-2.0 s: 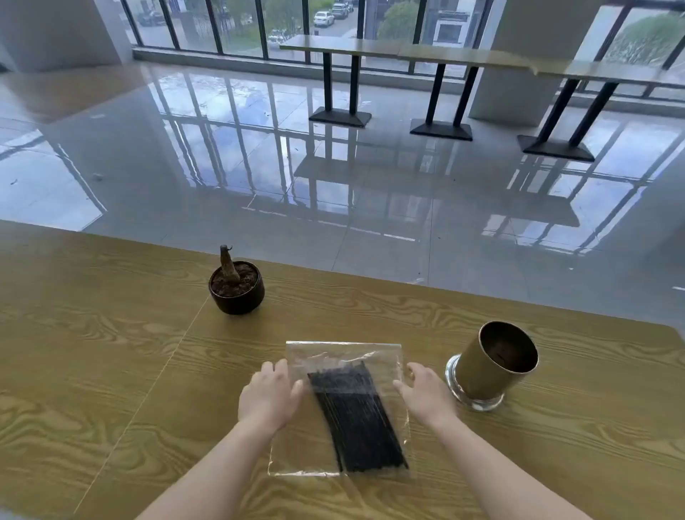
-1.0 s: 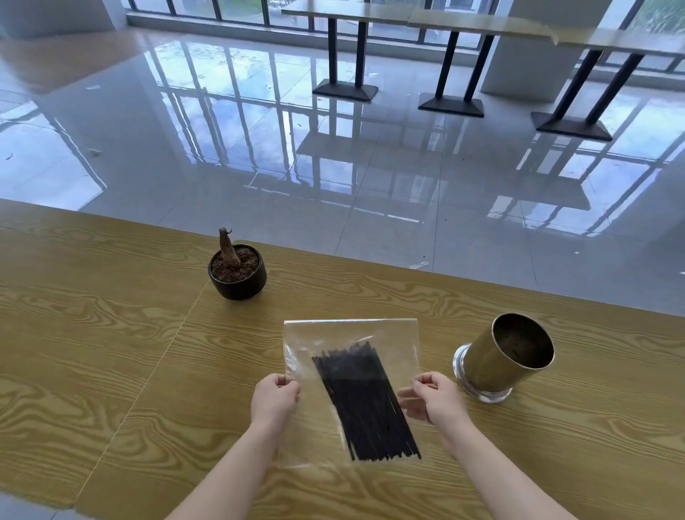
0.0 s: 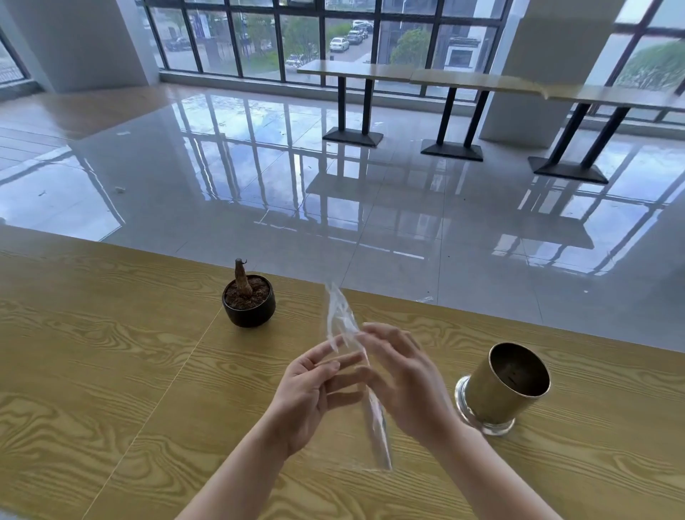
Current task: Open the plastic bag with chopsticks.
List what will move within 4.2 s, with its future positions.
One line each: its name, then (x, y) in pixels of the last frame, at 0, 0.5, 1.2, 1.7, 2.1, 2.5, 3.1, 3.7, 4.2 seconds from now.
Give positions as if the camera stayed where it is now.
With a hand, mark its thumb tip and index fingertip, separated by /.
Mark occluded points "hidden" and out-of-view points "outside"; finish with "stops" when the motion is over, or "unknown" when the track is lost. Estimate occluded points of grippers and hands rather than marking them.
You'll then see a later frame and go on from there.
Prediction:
clear plastic bag: (351, 386) (362, 393) (343, 385) (347, 376) (348, 372) (351, 370) (366, 337) (375, 323) (386, 325)
large bundle of black chopsticks: (377, 429) (397, 441) (373, 428) (379, 407) (384, 401) (371, 410) (373, 399) (390, 378) (392, 383)
left hand: (338, 363)/(348, 341) (340, 373)/(357, 343) (354, 350)/(351, 328) (330, 343)/(341, 320) (324, 336)/(341, 317) (311, 331)/(323, 314) (314, 323)/(305, 316) (359, 321)/(373, 324) (333, 325)/(335, 335)
right hand: (360, 367)/(357, 336) (358, 337)/(356, 341) (360, 369)/(364, 331) (402, 319)/(400, 315) (398, 340)/(396, 337) (438, 296)/(433, 296) (400, 265)/(404, 281) (395, 265)/(398, 284) (478, 238)/(489, 260)

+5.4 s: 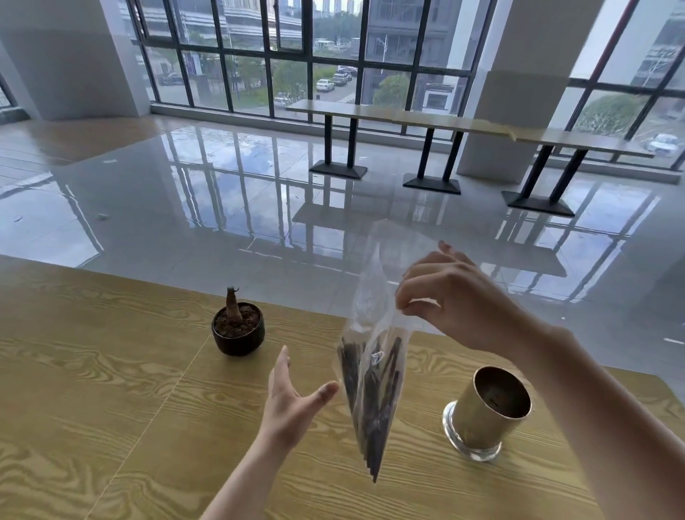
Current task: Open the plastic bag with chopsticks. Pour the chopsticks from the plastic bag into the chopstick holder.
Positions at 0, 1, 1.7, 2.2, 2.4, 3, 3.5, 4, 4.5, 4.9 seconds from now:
clear plastic bag: (380, 332) (407, 288) (453, 301) (436, 292) (440, 285) (435, 273) (437, 286) (438, 298) (553, 345) (650, 391)
large bundle of black chopsticks: (371, 402) (436, 376) (418, 351) (412, 345) (414, 338) (414, 331) (422, 340) (431, 351) (551, 419) (652, 490)
left hand: (342, 386)/(289, 342) (386, 360)/(387, 348) (400, 295)/(402, 280) (408, 256)/(397, 240) (395, 247)/(398, 240) (395, 236)/(398, 232) (381, 297)/(399, 320) (439, 317)/(425, 311) (517, 359)/(504, 350) (596, 414)/(594, 412)
right hand: (401, 312)/(401, 312) (550, 230)/(522, 172) (442, 358)/(414, 355) (435, 337)/(391, 334) (437, 332)/(393, 328) (428, 323)/(396, 318) unknown

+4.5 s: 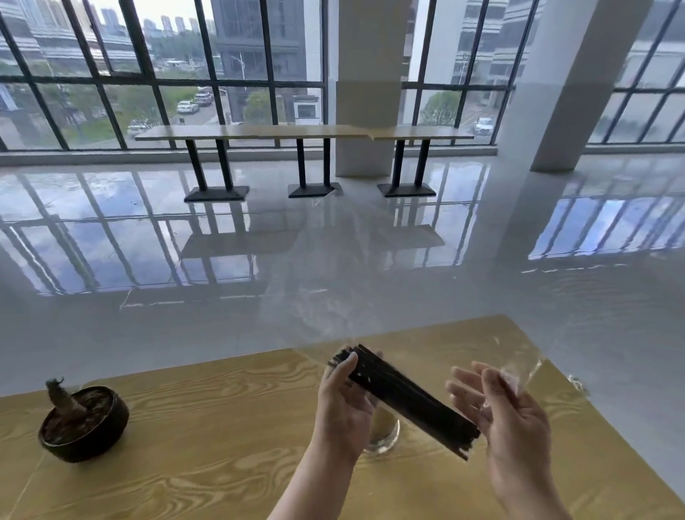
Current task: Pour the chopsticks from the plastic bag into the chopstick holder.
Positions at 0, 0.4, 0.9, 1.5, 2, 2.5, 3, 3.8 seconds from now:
clear plastic bag: (391, 332) (469, 345) (517, 354) (481, 336) (449, 324) (446, 322) (440, 303) (455, 286)
large bundle of black chopsticks: (407, 400) (486, 430) (525, 441) (498, 402) (454, 389) (448, 379) (383, 383) (383, 383)
left hand: (364, 357)/(359, 349) (438, 380)/(440, 377) (471, 392)/(476, 393) (451, 378)/(462, 381) (439, 372)/(448, 371) (433, 363)/(445, 364) (415, 355)/(434, 360) (423, 351)/(443, 353)
right hand: (489, 374)/(473, 370) (573, 402)/(558, 392) (605, 405)/(592, 392) (537, 331)/(533, 326) (495, 311)/(501, 290) (544, 353)/(538, 353) (494, 289)/(491, 295) (534, 251)/(524, 262)

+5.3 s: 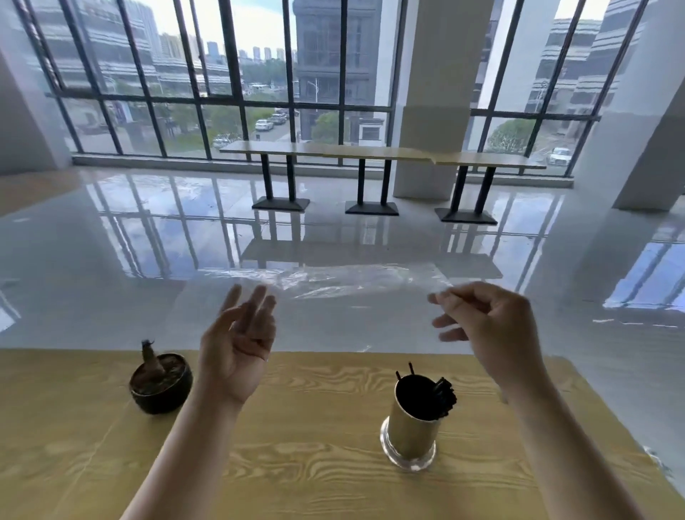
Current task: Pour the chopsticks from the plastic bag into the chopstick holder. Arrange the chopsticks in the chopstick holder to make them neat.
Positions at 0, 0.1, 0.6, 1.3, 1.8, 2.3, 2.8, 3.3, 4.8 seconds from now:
clear plastic bag: (316, 295) (289, 309) (252, 423) (254, 503) (245, 479) stops
few black chopsticks: hidden hidden hidden hidden hidden hidden hidden (409, 366) (436, 355)
left hand: (251, 308)/(245, 287) (217, 347)/(211, 326) (184, 494)/(175, 485) outside outside/(229, 493) (339, 477)/(332, 432) (411, 387)/(389, 368) (423, 368)/(410, 355) (392, 376)/(390, 374)
right hand: (442, 296)/(437, 298) (399, 328)/(395, 330) (344, 466)/(340, 463) (354, 518)/(348, 499) (338, 519)/(338, 497) (391, 487)/(396, 461) (434, 404)/(469, 384) (425, 397)/(454, 373) (463, 335)/(460, 347)

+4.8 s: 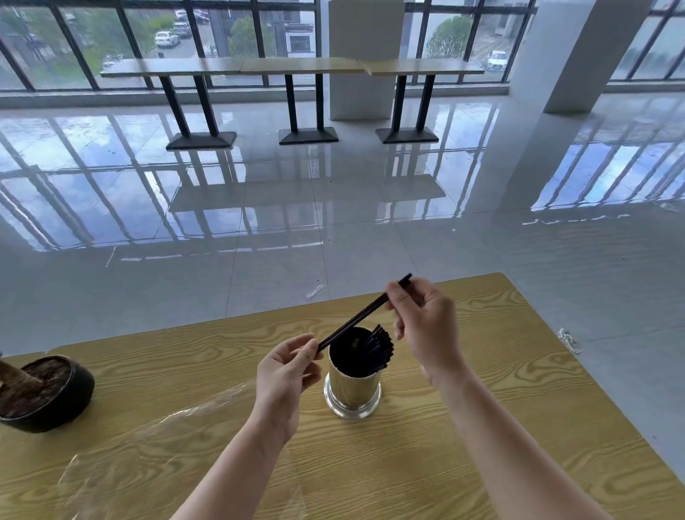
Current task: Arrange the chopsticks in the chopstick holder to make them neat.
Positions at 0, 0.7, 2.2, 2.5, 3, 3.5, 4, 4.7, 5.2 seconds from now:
large bundle of black chopsticks: (366, 351) (366, 351) (352, 330) (349, 326) (348, 326) (346, 321) (354, 315) stops
few black chopsticks: (364, 313) (356, 326) hidden hidden hidden hidden hidden hidden hidden
pair of black chopsticks: hidden hidden hidden hidden hidden hidden (340, 313) (282, 284) (326, 285)
single black chopstick: hidden hidden hidden hidden hidden hidden hidden (371, 285) (324, 286)
left hand: (317, 345)/(316, 341) (342, 366)/(338, 343) (345, 338)/(337, 319) (341, 327)/(340, 323) (344, 329)/(342, 321) (341, 326)/(345, 322) (344, 310)/(342, 305) (220, 287)/(222, 286) (289, 316)/(285, 314)
right hand: (391, 286)/(389, 301) (363, 321)/(368, 324) (355, 331)/(361, 314) (356, 319)/(357, 299) (343, 318)/(338, 304) (351, 305)/(349, 303) (350, 308)/(349, 304) (410, 260)/(410, 250) (326, 352)/(327, 332)

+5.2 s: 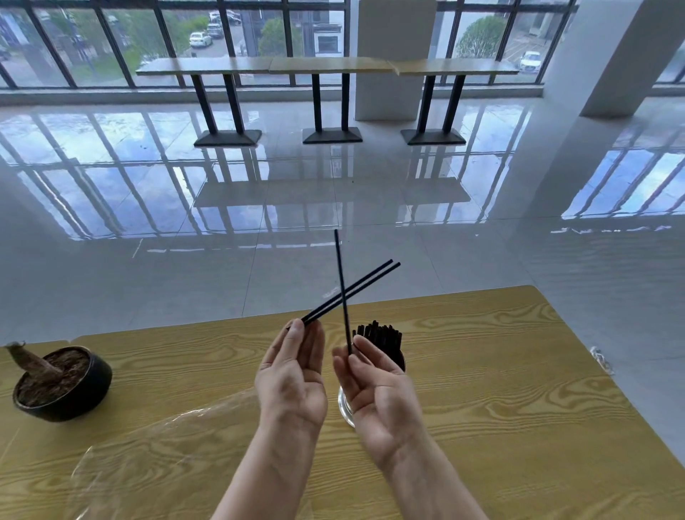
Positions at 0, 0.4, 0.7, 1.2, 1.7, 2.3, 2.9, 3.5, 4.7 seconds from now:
pair of black chopsticks: (347, 294) (363, 294) (369, 300) (357, 282) (345, 305) (370, 328) (390, 332) hidden hidden
single black chopstick: (344, 294) (337, 285) (390, 293) (369, 275) (352, 305) (372, 329) (391, 333) hidden hidden
left hand: (306, 325)/(302, 322) (319, 324)/(312, 318) (325, 333)/(320, 325) (331, 348)/(333, 343) (348, 294)/(363, 302) (370, 327)/(383, 331) (335, 351)/(341, 341) (354, 344)/(344, 319) (288, 275)/(287, 274)
right hand: (343, 366)/(346, 344) (334, 347)/(329, 336) (344, 323)/(344, 322) (330, 326)/(327, 328) (334, 353)/(329, 351) (376, 289)/(375, 285) (391, 309)/(391, 316) (373, 356)/(368, 348) (415, 329)/(410, 322)

